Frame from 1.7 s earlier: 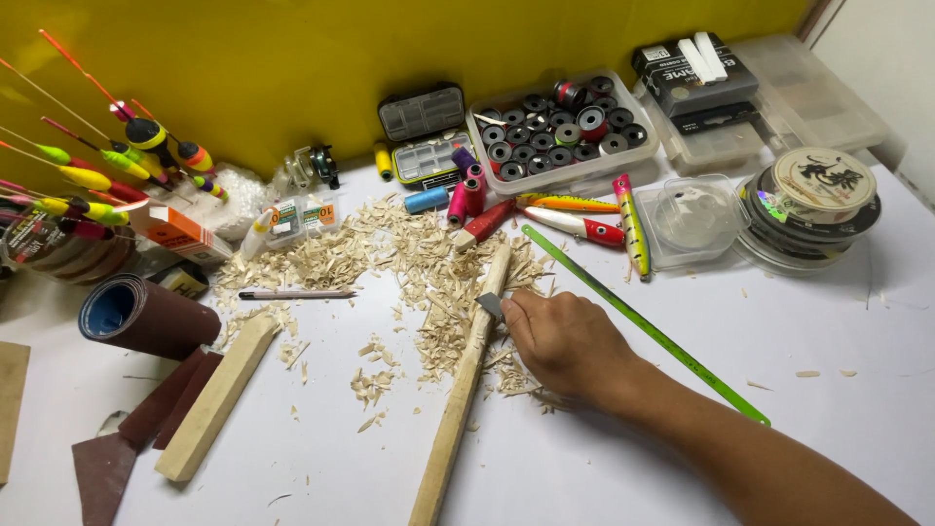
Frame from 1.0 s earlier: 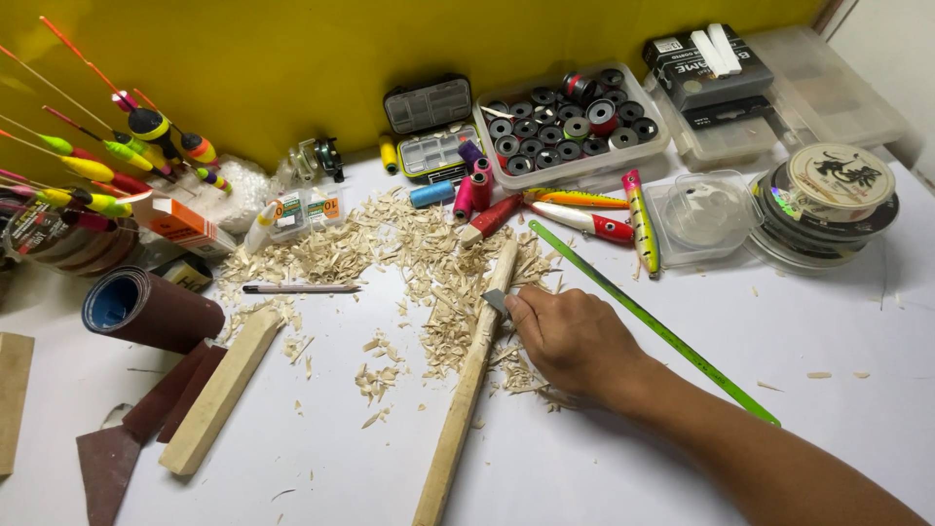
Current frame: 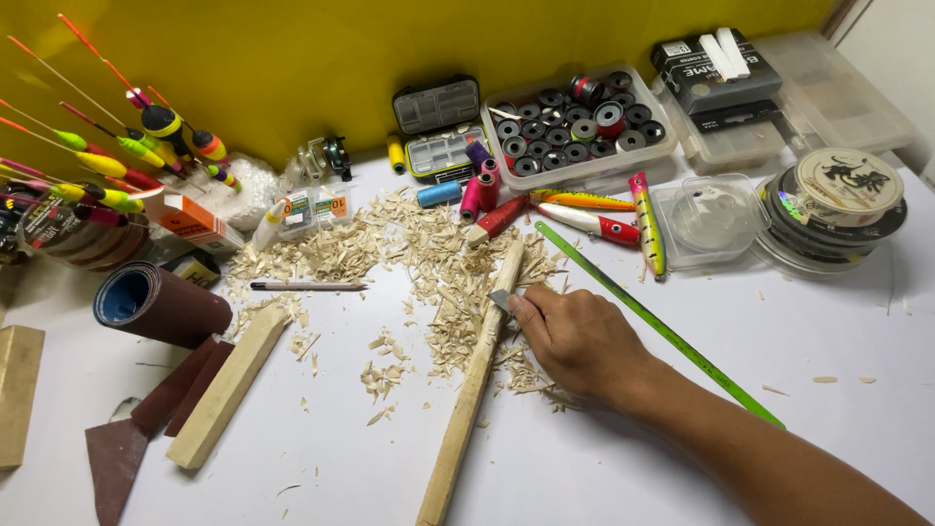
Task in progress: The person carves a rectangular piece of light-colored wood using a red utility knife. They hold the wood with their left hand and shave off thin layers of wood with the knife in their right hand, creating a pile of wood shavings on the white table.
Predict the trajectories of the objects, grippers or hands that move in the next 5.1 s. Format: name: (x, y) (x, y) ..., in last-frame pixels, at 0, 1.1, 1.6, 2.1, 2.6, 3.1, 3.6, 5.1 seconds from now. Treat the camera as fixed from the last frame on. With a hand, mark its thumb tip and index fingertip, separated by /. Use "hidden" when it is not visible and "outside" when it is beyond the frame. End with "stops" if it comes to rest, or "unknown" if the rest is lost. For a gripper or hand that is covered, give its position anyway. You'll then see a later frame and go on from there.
long carved light wood stick: hidden (471, 421) (409, 445) (473, 436) (460, 385) (459, 382) (480, 363) (484, 373)
red utility knife: (557, 330) (612, 296) (628, 416) (681, 448) (671, 461) (629, 485) (590, 436) (607, 416)
right hand: (518, 295)/(532, 327) (559, 259)/(595, 313) (600, 458)/(625, 438) (635, 498)/(637, 490) (604, 497)/(617, 485) (567, 521)/(598, 492) (540, 420)/(567, 437) (557, 398)/(579, 422)

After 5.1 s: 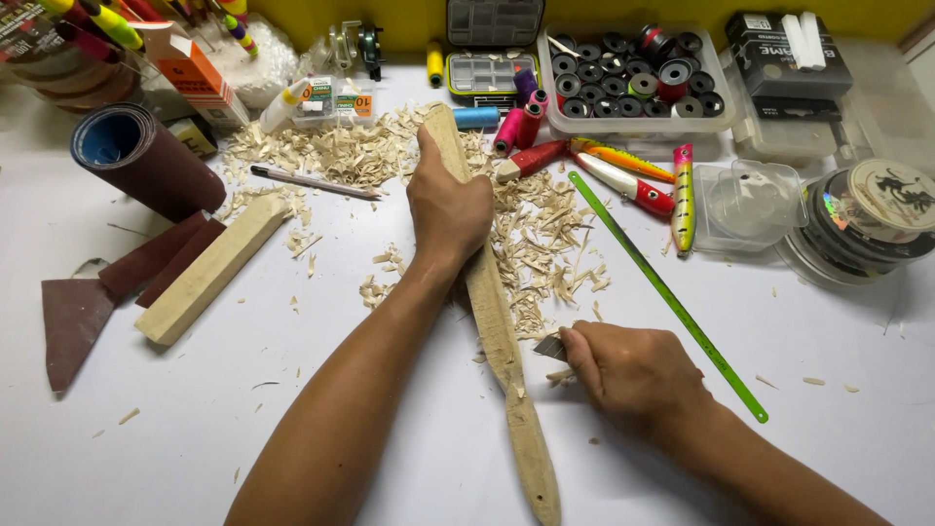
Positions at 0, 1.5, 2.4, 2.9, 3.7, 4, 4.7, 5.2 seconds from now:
red utility knife: (614, 368) (595, 376) (600, 389) (600, 389) (601, 380) (598, 371) (610, 396) (601, 386)
right hand: (567, 342)/(582, 370) (529, 355)/(557, 375) (524, 371)/(559, 388) (523, 371)/(556, 389) (527, 363)/(559, 380) (532, 352)/(560, 373) (531, 378)/(566, 395) (525, 367)/(558, 385)

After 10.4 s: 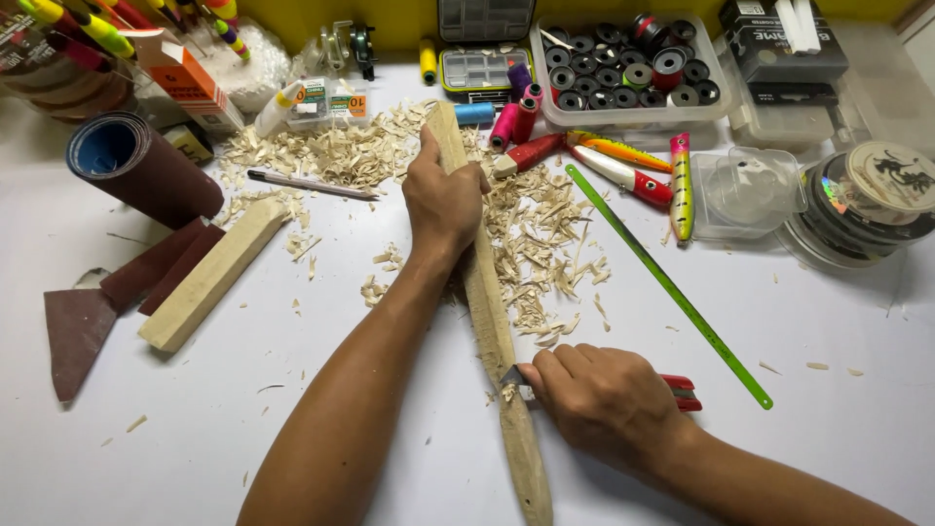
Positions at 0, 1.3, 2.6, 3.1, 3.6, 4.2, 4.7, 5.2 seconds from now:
right hand: (524, 372)/(560, 389) (524, 358)/(559, 378) (531, 376)/(570, 394) (528, 367)/(565, 384) (532, 355)/(566, 377) (530, 358)/(560, 378) (530, 380)/(565, 398) (530, 378)/(566, 398)

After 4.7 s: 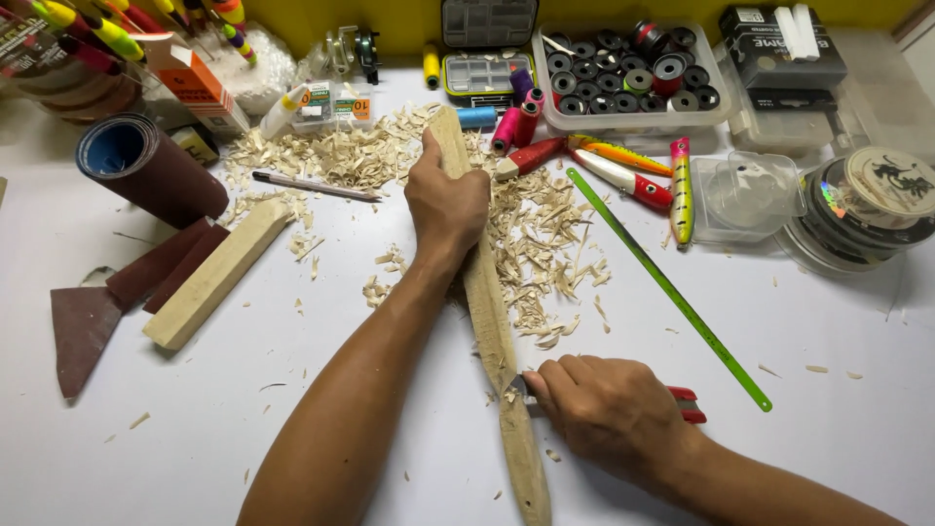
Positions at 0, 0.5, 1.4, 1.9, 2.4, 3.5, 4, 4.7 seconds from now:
red utility knife: (605, 393) (604, 397) (598, 374) (599, 368) (596, 369) (594, 379) stops
left hand: (475, 184)/(417, 133) (475, 182)/(418, 133) (476, 184)/(418, 132) (475, 179)/(448, 125) (460, 179)/(462, 159) (465, 175)/(440, 137) (464, 174)/(457, 145) (461, 172)/(450, 135)
right hand: (527, 382)/(561, 400) (526, 380)/(562, 400) (523, 350)/(557, 372) (540, 342)/(564, 364) (530, 352)/(555, 368) (527, 371)/(561, 388) (527, 381)/(566, 397) (526, 369)/(556, 385)

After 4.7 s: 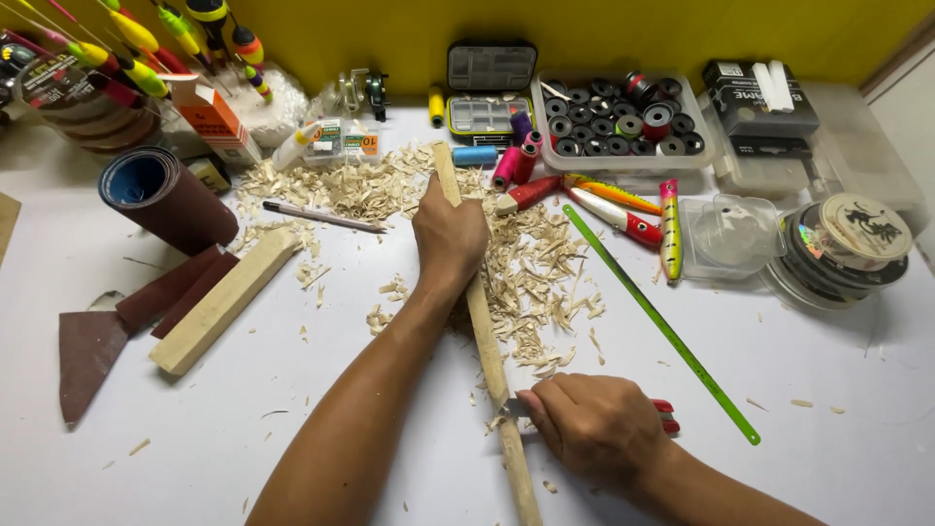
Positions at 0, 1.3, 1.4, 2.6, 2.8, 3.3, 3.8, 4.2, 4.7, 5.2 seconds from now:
long carved light wood stick: (485, 335) (485, 336) (485, 336) (461, 254) (462, 256) (460, 258) (462, 260) (463, 257) (475, 254) (474, 259)
red utility knife: (589, 412) (586, 409) (589, 409) (539, 308) (538, 306) (539, 301) (542, 285) (545, 282) (579, 323) (563, 332)
left hand: (465, 208)/(455, 172) (465, 208)/(446, 173) (466, 208)/(445, 172) (472, 169)/(411, 98) (464, 171)/(413, 103) (462, 174)/(415, 106) (467, 177)/(422, 106) (467, 170)/(423, 107) (463, 160)/(426, 107) (455, 160)/(421, 108)
right hand: (525, 398)/(554, 414) (520, 401)/(552, 418) (521, 405)/(554, 418) (483, 290)/(506, 307) (481, 288)/(505, 304) (479, 284)/(502, 303) (488, 266)/(508, 284) (494, 274)/(519, 276) (548, 316)/(527, 298) (528, 346)/(546, 335)

